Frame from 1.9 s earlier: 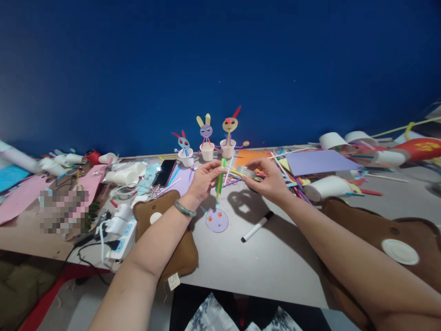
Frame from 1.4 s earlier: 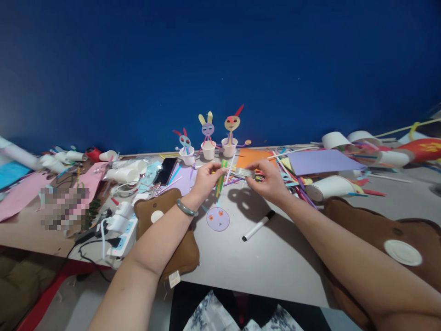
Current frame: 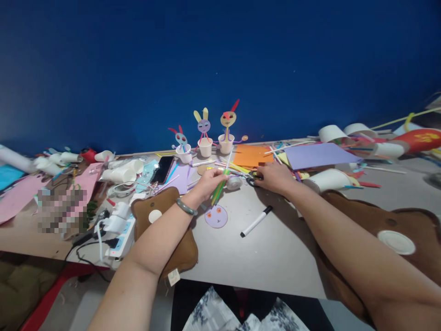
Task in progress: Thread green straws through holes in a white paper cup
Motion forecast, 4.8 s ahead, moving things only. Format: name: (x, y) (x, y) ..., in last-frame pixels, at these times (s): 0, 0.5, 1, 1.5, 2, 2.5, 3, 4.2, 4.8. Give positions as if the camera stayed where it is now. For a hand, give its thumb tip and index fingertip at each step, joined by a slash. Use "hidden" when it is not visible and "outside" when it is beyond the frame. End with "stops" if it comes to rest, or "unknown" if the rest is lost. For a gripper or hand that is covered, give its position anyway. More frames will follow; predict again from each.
bundle of green and yellow straws: (219, 189) (216, 186) (206, 170) (210, 171) (217, 175) (218, 175) (218, 174) (218, 186) (227, 181)
roll of tape: (234, 182) (234, 182) (233, 174) (232, 165) (231, 155) (232, 155) (232, 155) (249, 185) (249, 185)
black-handled scissors: (253, 176) (248, 174) (236, 174) (228, 182) (227, 180) (226, 180) (227, 181) (259, 169) hidden
left hand: (230, 176)/(224, 178) (227, 171)/(223, 173) (209, 155)/(208, 158) (212, 152)/(211, 157) (219, 159)/(220, 161) (220, 156)/(222, 160) (217, 158)/(221, 160) (228, 166)/(225, 173) (235, 168)/(231, 172)
right hand: (256, 179)/(259, 178) (255, 177)/(261, 177) (236, 178)/(237, 186) (226, 185)/(231, 199) (227, 184)/(230, 197) (220, 187)/(231, 194) (222, 184)/(228, 192) (261, 170)/(266, 170) (235, 175)/(237, 172)

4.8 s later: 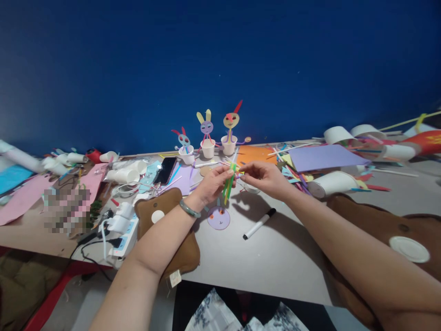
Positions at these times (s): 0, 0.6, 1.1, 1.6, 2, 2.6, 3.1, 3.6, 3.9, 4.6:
bundle of green and yellow straws: (229, 183) (234, 185) (240, 185) (223, 190) (222, 193) stops
roll of tape: (252, 187) (252, 187) (252, 187) (250, 185) (249, 185) (244, 169) (238, 170) (238, 177) (239, 174) (235, 175)
left hand: (238, 170)/(234, 174) (245, 179)/(233, 179) (249, 186)/(239, 187) (228, 187)/(225, 170) (228, 190)/(228, 179) (223, 166)/(222, 169) (233, 171)/(227, 159) (226, 162)/(223, 167) (219, 164)/(215, 159) (239, 175)/(236, 168)
right hand: (238, 177)/(239, 173) (236, 173)/(239, 178) (242, 168)/(246, 171) (253, 184)/(255, 181) (254, 188)/(254, 188) (244, 177)/(248, 175) (238, 178)/(245, 177) (235, 183)/(244, 181) (237, 179)/(245, 179) (232, 182)/(239, 183)

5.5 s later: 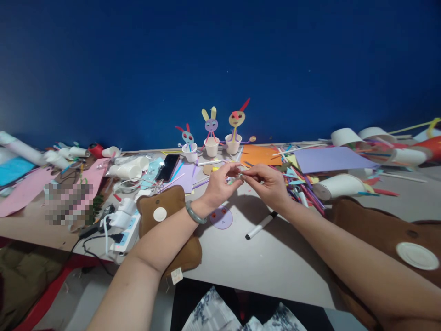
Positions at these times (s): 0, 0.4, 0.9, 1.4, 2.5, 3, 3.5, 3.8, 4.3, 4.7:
bundle of green and yellow straws: (225, 192) (225, 192) (225, 192) (225, 192) (225, 192) (229, 192) (239, 184) (251, 195) (252, 201) (254, 206)
roll of tape: (238, 173) (239, 173) (243, 174) (244, 173) (242, 178) (250, 189) stops
left hand: (247, 179)/(242, 164) (250, 178)/(242, 166) (246, 177)/(243, 165) (245, 176)/(241, 164) (246, 181)/(240, 171) (226, 191)/(219, 193) (239, 189)/(228, 189) (257, 199)/(239, 197) (260, 210)/(245, 211) (259, 212)/(247, 214)
right hand: (243, 176)/(242, 175) (243, 173)/(247, 175) (244, 170)/(248, 176) (246, 168)/(248, 174) (241, 183)/(238, 177) (253, 187)/(254, 187) (253, 182)/(257, 183) (249, 180)/(253, 187) (252, 193)/(256, 199) (250, 200)/(255, 205)

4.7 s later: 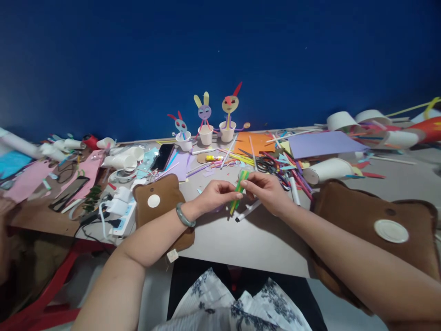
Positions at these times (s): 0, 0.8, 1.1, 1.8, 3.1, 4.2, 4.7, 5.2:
bundle of green and yellow straws: (239, 188) (237, 191) (236, 191) (223, 177) (236, 191) (237, 182) (237, 181) (241, 183)
left hand: (246, 195)/(236, 198) (247, 192)/(241, 202) (247, 191)/(240, 200) (231, 176)/(223, 180) (244, 187)/(236, 197) (241, 184)/(233, 192) (240, 183)/(233, 192) (245, 188)/(240, 198)
right hand: (238, 183)/(244, 189) (241, 181)/(238, 170) (239, 181)/(237, 168) (240, 176)/(242, 176) (243, 175)/(243, 180) (237, 178)/(241, 182) (236, 178)/(241, 183) (243, 173)/(243, 161)

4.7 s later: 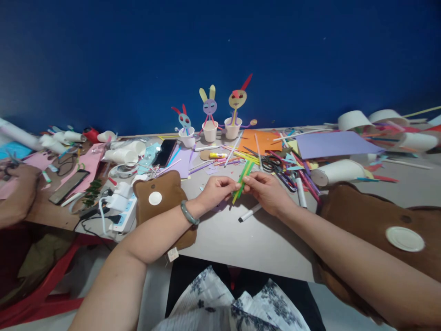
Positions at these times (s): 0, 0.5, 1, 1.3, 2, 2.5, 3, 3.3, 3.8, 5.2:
bundle of green and yellow straws: (243, 181) (246, 183) (243, 184) (245, 183) (249, 176) (246, 175) (244, 174) (243, 176) (233, 193) (234, 197)
left hand: (246, 183)/(237, 192) (252, 188)/(244, 198) (249, 186)/(245, 196) (251, 186)/(243, 197) (249, 186)/(244, 198) (247, 185)/(241, 192) (245, 183)/(238, 192) (229, 167)/(227, 174) (209, 152)/(208, 165) (221, 170)/(221, 173)
right hand: (242, 178)/(246, 183) (249, 173)/(249, 160) (246, 174)/(246, 163) (247, 174)/(248, 160) (251, 171)/(252, 171) (245, 174)/(245, 179) (241, 179)/(243, 181) (241, 179)/(243, 179) (234, 194)/(230, 178) (232, 200)/(230, 199)

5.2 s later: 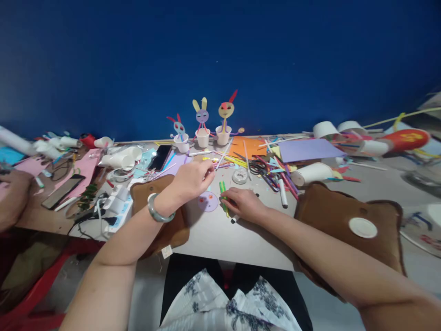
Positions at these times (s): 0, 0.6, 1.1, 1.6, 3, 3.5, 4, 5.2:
white paper cup puppet with yellow face: (312, 174) (312, 174) (312, 174) hidden (317, 155) (318, 154) stops
left hand: (211, 172)/(211, 175) (219, 179)/(219, 183) (220, 183)/(219, 187) (220, 183)/(219, 188) (220, 184)/(220, 189) (217, 180)/(217, 184) (141, 149)/(140, 148) (130, 143)/(127, 139)
right hand: (222, 200)/(221, 199) (316, 153)/(321, 152) (320, 169)/(325, 161) unknown

